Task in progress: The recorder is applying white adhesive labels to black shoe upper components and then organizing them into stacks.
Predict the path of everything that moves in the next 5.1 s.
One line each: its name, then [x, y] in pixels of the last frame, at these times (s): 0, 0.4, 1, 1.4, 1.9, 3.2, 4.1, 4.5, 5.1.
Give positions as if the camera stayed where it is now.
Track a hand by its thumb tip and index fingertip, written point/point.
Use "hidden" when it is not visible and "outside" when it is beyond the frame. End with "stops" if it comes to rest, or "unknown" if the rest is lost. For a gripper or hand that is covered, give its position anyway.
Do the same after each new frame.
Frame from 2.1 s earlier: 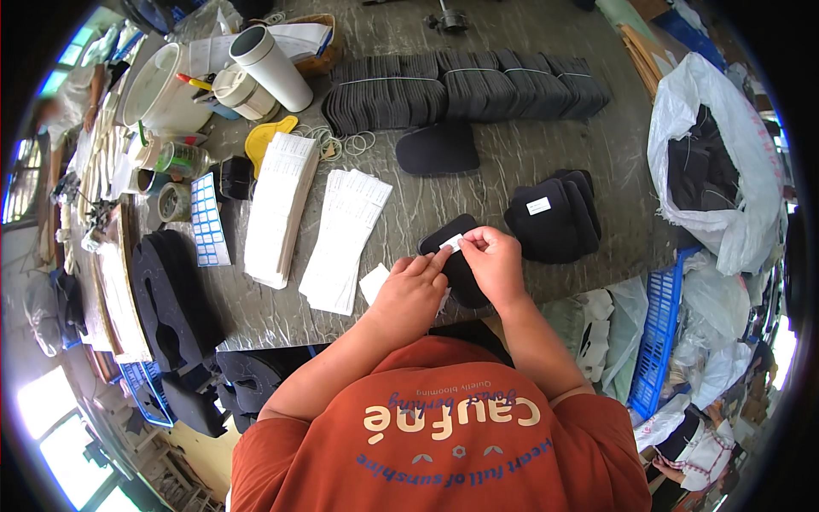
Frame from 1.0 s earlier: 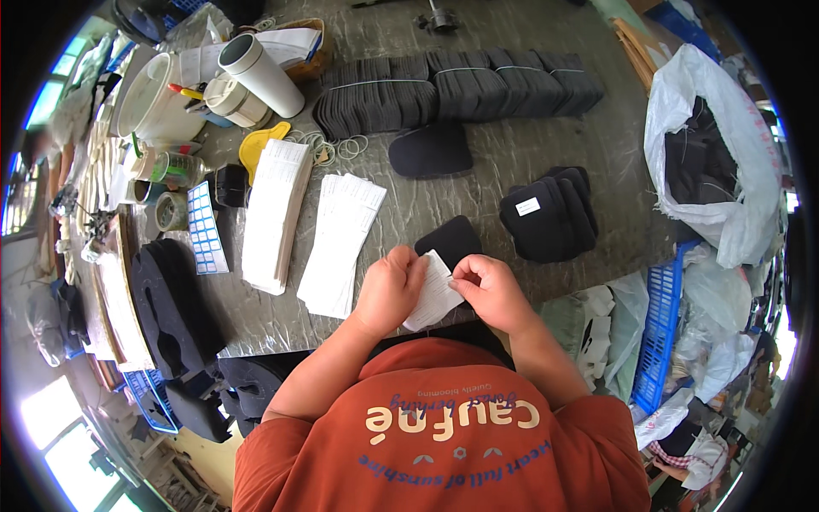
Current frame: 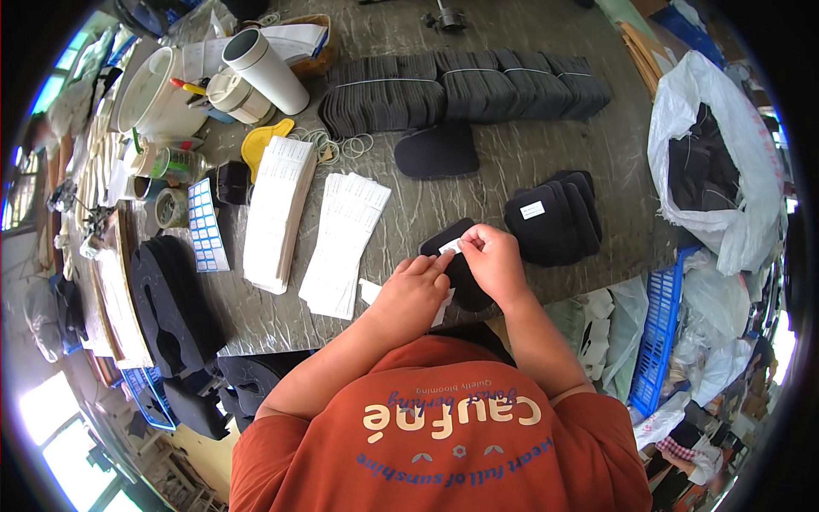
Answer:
white label backing sheet: [442, 307] [448, 295] [446, 295] [436, 305] [435, 304] [367, 295] [440, 303] [422, 313] [437, 307]
black shoe piece: [459, 265] [465, 266] [540, 229] [540, 229] [540, 229] [540, 229] hidden hidden hidden
black shoe piece: hidden hidden [459, 259] [459, 259] [459, 259] [457, 267] [525, 214] [541, 229] [541, 229]
small white label: [450, 247] [453, 244] [538, 212] [538, 212] [538, 212] [538, 212] hidden hidden hidden
small white label: hidden hidden hidden [454, 249] [453, 250] [452, 247] [537, 207] stops
left hand: [442, 297]/[435, 286] [446, 289]/[439, 280] [433, 272]/[430, 271] [432, 293]/[427, 287] [434, 291]/[426, 286] [431, 298]/[432, 286] [434, 278]/[429, 278] [418, 277]/[403, 288] [435, 304]/[426, 292]
right hand: [460, 243]/[464, 241] [473, 232]/[482, 225] [461, 276]/[463, 273] [464, 249]/[469, 248] [464, 247]/[467, 250] [463, 245]/[467, 247] [519, 233]/[526, 227] [463, 259]/[467, 261] [459, 245]/[461, 245]

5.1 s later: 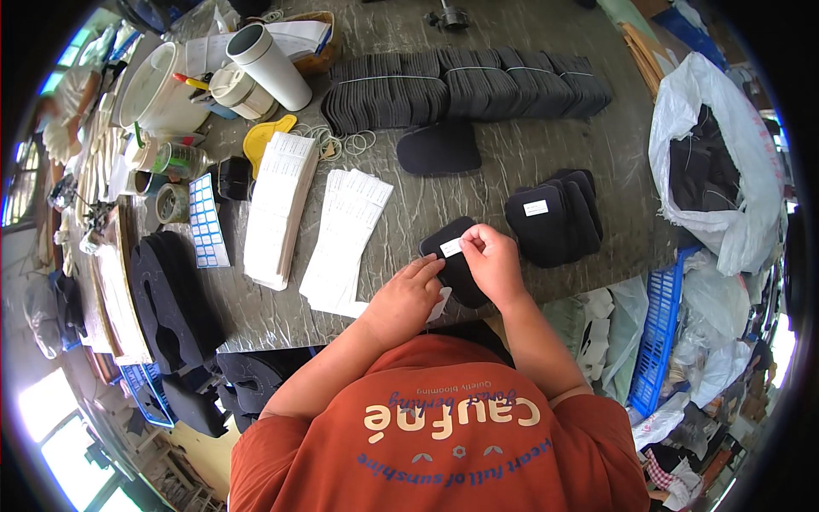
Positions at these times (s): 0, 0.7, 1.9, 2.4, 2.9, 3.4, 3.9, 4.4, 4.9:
white label backing sheet: [438, 305] [364, 301] [436, 278] [423, 282] [434, 311] [364, 304] [375, 286] [436, 299] [436, 309]
black shoe piece: [457, 262] [459, 263] [539, 229] [539, 229] [539, 229] [539, 229] [539, 229] hidden hidden
black shoe piece: hidden hidden [459, 238] [459, 238] [459, 238] [457, 263] [462, 262] [531, 216] [534, 231]
small white label: [452, 247] [451, 245] [530, 212] [530, 212] [530, 212] [530, 212] [530, 212] hidden hidden
small white label: hidden hidden hidden hidden [451, 248] [449, 245] [452, 241] [524, 214] [525, 214]
left hand: [436, 301]/[428, 289] [439, 299]/[434, 286] [422, 246]/[413, 264] [420, 260]/[407, 267] [436, 301]/[425, 296] [438, 299]/[433, 287] [446, 291]/[439, 281] [432, 266]/[428, 269] [437, 296]/[431, 289]
right hand: [460, 242]/[463, 243] [459, 240]/[477, 225] [440, 289]/[450, 264] [443, 281]/[450, 278] [460, 243]/[462, 244] [458, 241]/[461, 242] [467, 229]/[481, 227] [497, 244]/[503, 236] [460, 241]/[463, 239]

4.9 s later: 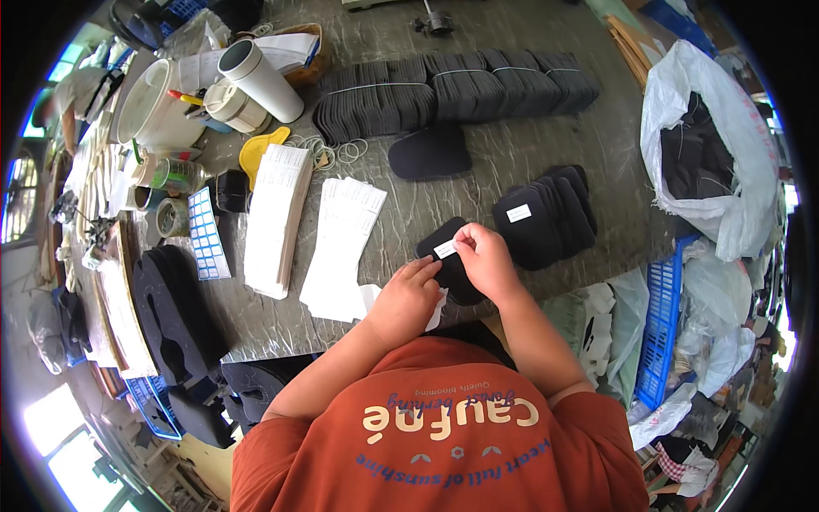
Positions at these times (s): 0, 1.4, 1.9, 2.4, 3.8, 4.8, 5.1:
white label backing sheet: [434, 311] [436, 293] [432, 305] [372, 280] [422, 316] [432, 315] [435, 315]
black shoe piece: [452, 264] [518, 212] [524, 230] [524, 230] hidden hidden hidden
black shoe piece: hidden [455, 258] [455, 258] [451, 263] [514, 230] stops
small white label: [445, 250] [513, 214] [514, 215] [514, 215] hidden hidden hidden
small white label: hidden hidden [448, 249] [445, 247] [497, 217] stops
left hand: [434, 298]/[429, 291] [430, 272]/[427, 276] [430, 292]/[423, 289] [432, 292]/[429, 286] [425, 290]/[415, 287] unknown
right hand: [455, 243]/[458, 241] [488, 244]/[493, 236] [456, 244]/[461, 244] [455, 244]/[460, 244] [461, 245]/[465, 244] [451, 246]/[455, 246] [452, 244]/[455, 245]

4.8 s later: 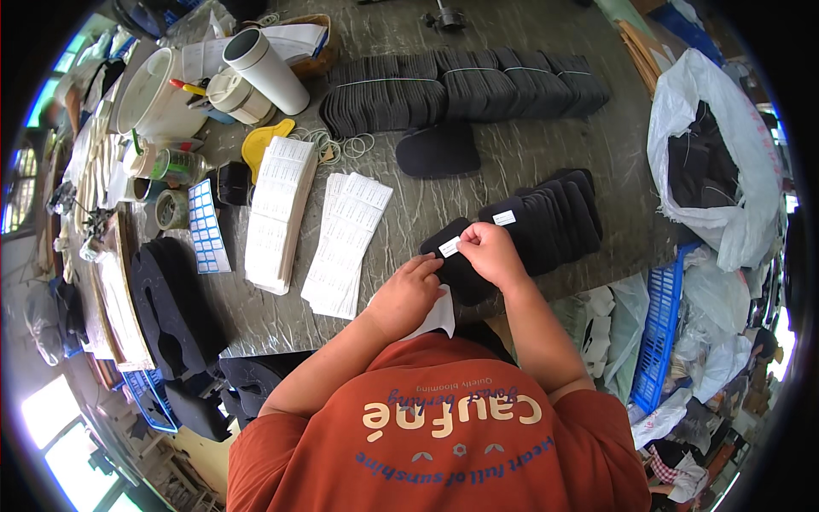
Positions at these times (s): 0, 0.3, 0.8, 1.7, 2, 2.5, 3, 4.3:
white label backing sheet: [435, 315] [438, 315] [444, 314] [438, 296] [545, 293] hidden hidden hidden
black shoe piece: [458, 265] [458, 265] [460, 264] [512, 235] [515, 242] [515, 242] hidden hidden
small white label: [450, 247] [451, 247] [451, 244] [510, 229] [508, 227] [508, 227] [489, 213] hidden
thick stack of black shoe pieces: hidden hidden hidden [547, 229] [547, 229] [547, 229] [519, 235] [517, 271]
right hand: [456, 245]/[460, 246] [457, 243]/[460, 244] [458, 239]/[465, 241] [499, 249]/[523, 232] [583, 305]/[589, 303] [588, 271]/[609, 263] [502, 247]/[536, 186] [482, 297]/[512, 239]

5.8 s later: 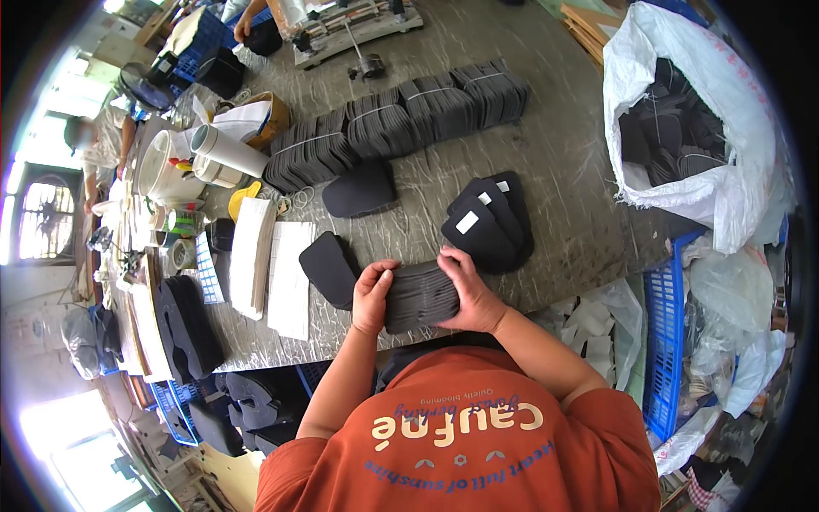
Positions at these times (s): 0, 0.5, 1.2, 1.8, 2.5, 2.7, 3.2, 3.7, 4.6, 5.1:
thick stack of black shoe pieces: [420, 296] [426, 289] [401, 248] [401, 248] [401, 248] [401, 248] [389, 259] [430, 259] [440, 297] [431, 310]
small stack of black shoe pieces: [490, 224] [490, 224] [488, 223] [494, 254] [481, 253] [380, 248] [383, 248] hidden hidden hidden
left hand: [386, 271]/[395, 267] [416, 328]/[401, 259] [394, 255]/[370, 228] [469, 279]/[460, 221] [448, 266]/[444, 215] [362, 242]/[365, 228] [360, 245]/[350, 244] [440, 254]/[411, 212] [424, 275]/[422, 269] [418, 283]/[420, 276]
right hand: [434, 322]/[440, 254] [433, 321]/[435, 256] [485, 234]/[521, 180] [504, 281]/[543, 230] [492, 280]/[522, 220] [494, 250]/[511, 205] [399, 250]/[392, 214] [443, 291]/[457, 233] [475, 338]/[448, 253] [462, 328]/[422, 282]

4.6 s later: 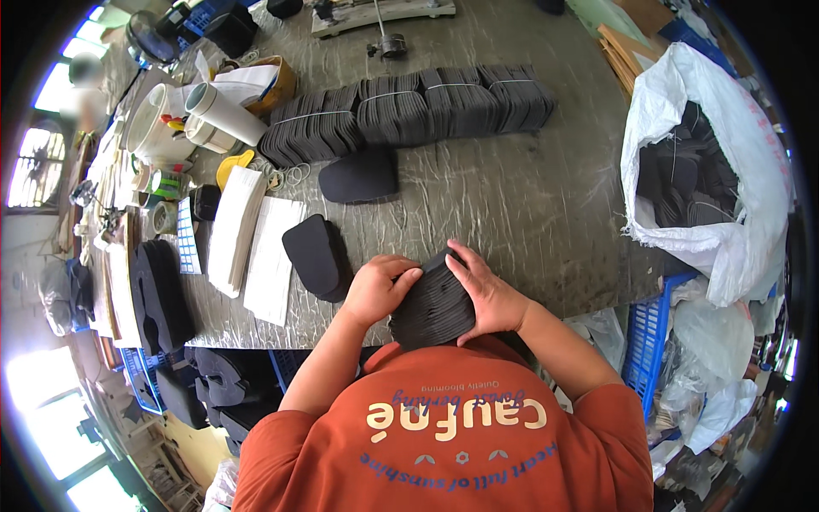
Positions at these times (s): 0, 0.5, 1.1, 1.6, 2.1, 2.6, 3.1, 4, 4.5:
thick stack of black shoe pieces: [433, 305] [422, 317] [412, 301] [450, 251] [485, 223] [534, 209] [664, 244] [633, 346] [620, 340]
thin rubber band: hidden hidden hidden hidden [281, 184] [424, 224] hidden hidden [537, 284]
left hand: [415, 274]/[413, 267] [407, 282]/[411, 275] [353, 264]/[385, 250] [302, 201]/[300, 200] [314, 191]/[312, 194] [382, 204]/[402, 210] [351, 221]/[359, 230] [404, 211]/[399, 212] [556, 260]/[557, 261]
right hand: [458, 345]/[446, 258] [448, 335]/[414, 283] [450, 317]/[415, 267] [481, 292]/[495, 202] [545, 247]/[523, 210] [634, 341]/[619, 294] [681, 214]/[653, 158] [647, 357]/[637, 334] [624, 300]/[604, 249]

